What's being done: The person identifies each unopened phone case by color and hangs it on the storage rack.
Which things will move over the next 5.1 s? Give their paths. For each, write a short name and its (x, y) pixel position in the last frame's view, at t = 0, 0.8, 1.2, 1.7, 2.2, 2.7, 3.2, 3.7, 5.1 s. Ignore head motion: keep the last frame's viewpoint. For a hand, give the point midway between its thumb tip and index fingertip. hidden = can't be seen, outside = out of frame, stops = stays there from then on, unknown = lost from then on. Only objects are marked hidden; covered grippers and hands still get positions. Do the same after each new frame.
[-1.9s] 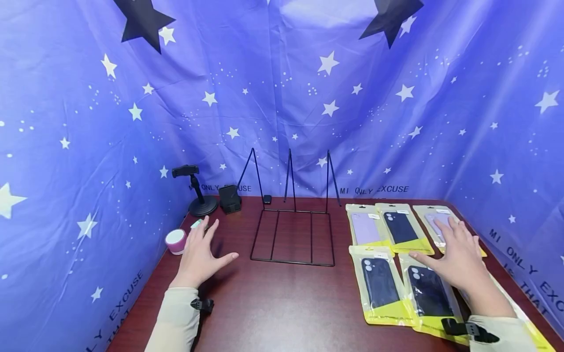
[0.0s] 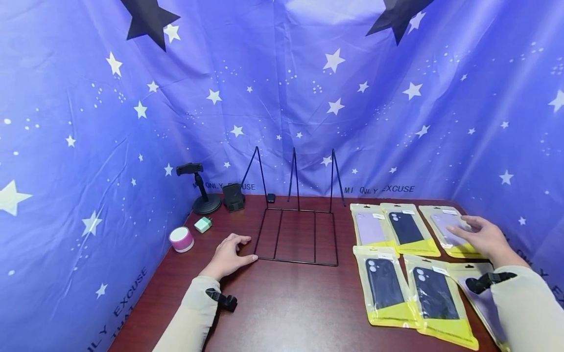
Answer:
purple phone case in yellow pouch: (451, 230) (450, 229) (450, 230) (451, 229) (451, 225) (456, 222) (459, 215) (462, 210) (437, 190)
right hand: (465, 223) (465, 229) (465, 232) (466, 230) (468, 225) (469, 222) (471, 213) (473, 208) (449, 194)

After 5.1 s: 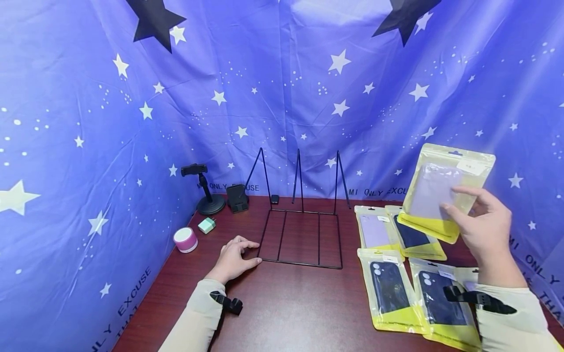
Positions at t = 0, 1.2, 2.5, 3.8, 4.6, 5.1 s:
purple phone case in yellow pouch: (444, 194) (427, 195) (345, 223) (297, 236) (294, 233) (293, 224)
right hand: (456, 197) (436, 208) (357, 236) (308, 246) (304, 240) (303, 230)

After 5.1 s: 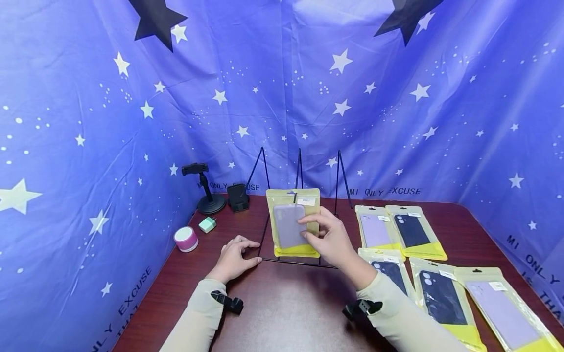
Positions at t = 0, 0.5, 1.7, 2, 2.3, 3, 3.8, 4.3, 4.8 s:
purple phone case in yellow pouch: (294, 224) (298, 213) (299, 192) (299, 191) stops
right hand: (305, 230) (308, 219) (307, 197) (307, 194) (307, 193) (307, 193) (310, 196) (316, 197) (327, 203)

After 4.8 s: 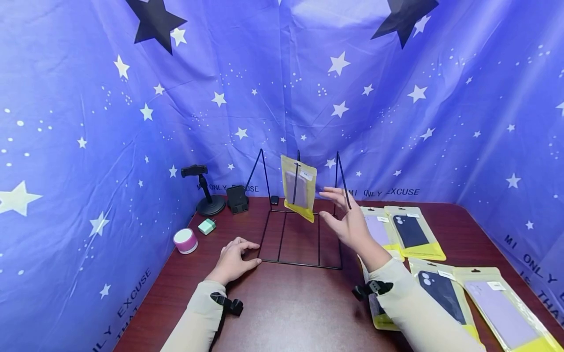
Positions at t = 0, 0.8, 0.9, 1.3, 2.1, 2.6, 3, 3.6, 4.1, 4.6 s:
right hand: (325, 204) (364, 212) (371, 211) (395, 205) (430, 206) (434, 213) (435, 221) (433, 229) (431, 231) (432, 233)

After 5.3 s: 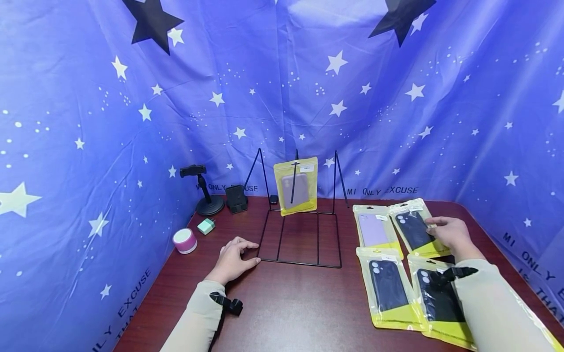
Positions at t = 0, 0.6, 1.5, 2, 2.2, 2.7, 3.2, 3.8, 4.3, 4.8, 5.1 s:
black phone case in yellow pouch: (417, 228) (423, 221) (426, 203) (432, 195) (434, 190) (432, 187) (412, 198) (372, 223) (358, 231) (353, 234) (349, 237)
right hand: (436, 227) (438, 220) (440, 203) (444, 198) (447, 193) (444, 193) (427, 206) (388, 230) (371, 239) (365, 241) (360, 243)

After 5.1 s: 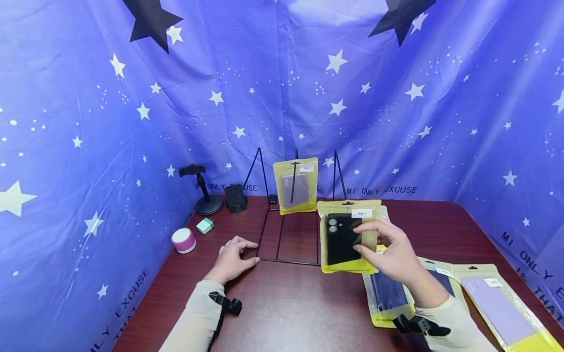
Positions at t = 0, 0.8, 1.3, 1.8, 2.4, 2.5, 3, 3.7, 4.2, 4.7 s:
black phone case in yellow pouch: (349, 237) (347, 235) (343, 227) (341, 209) (340, 196) (340, 194) (340, 189) stops
right hand: (360, 242) (358, 239) (356, 227) (352, 210) (349, 196) (349, 194) (351, 190) (354, 191) (356, 193) (365, 193)

